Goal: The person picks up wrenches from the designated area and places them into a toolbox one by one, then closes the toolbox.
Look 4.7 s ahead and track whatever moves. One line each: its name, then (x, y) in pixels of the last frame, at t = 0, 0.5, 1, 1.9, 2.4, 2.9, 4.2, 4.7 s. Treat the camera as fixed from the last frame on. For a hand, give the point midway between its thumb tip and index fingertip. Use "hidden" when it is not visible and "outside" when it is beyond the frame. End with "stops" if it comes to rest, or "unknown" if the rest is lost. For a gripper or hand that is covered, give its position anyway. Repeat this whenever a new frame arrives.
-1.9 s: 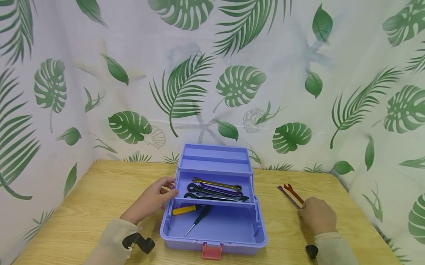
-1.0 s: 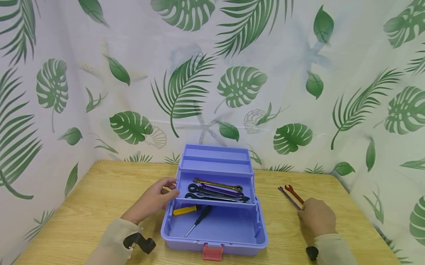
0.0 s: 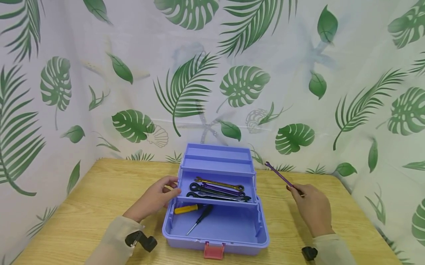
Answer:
purple wrench: (284, 179) (280, 177) (277, 179) (269, 180) (260, 183) (239, 186) (222, 186) (220, 187)
right hand: (290, 183) (286, 180) (284, 181) (279, 182) (270, 182) (254, 185) (245, 182) (289, 180)

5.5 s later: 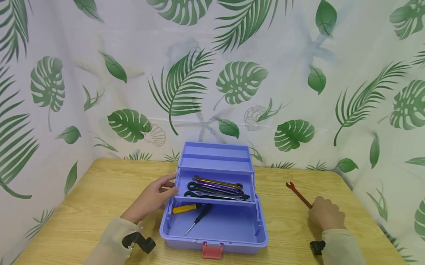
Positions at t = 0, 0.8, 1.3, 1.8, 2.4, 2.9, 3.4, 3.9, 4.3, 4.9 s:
red wrench: (307, 203) (293, 200) (293, 201) (293, 201) (288, 191) (286, 194) (287, 195) (283, 196) (279, 192) (281, 178)
right hand: (312, 204) (298, 200) unknown

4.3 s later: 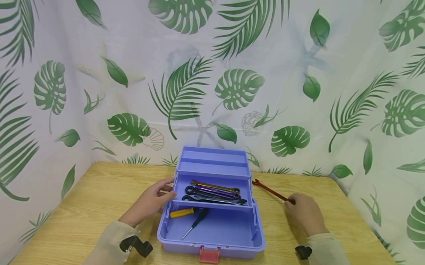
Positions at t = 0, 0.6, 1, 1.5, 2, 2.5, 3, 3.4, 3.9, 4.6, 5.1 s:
red wrench: (275, 194) (276, 179) (277, 174) (277, 173) (276, 172) (272, 171) (266, 168) (259, 171) (251, 178) (244, 185) (235, 187)
right hand: (286, 197) (289, 185) (290, 181) (289, 180) (289, 180) (286, 179) (283, 177) (278, 179) (272, 182) (265, 185) (255, 188)

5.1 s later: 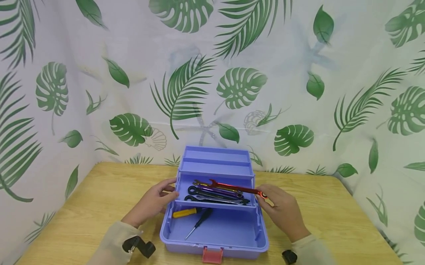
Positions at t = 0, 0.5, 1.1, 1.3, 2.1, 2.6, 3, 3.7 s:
red wrench: (238, 188) (221, 192) stops
left hand: (188, 180) (188, 181) (188, 181) (188, 181) (182, 179) (187, 178) (188, 179) (183, 166)
right hand: (258, 188) (245, 187) (246, 184) (256, 179) (259, 186) (257, 186) (257, 185) (265, 173)

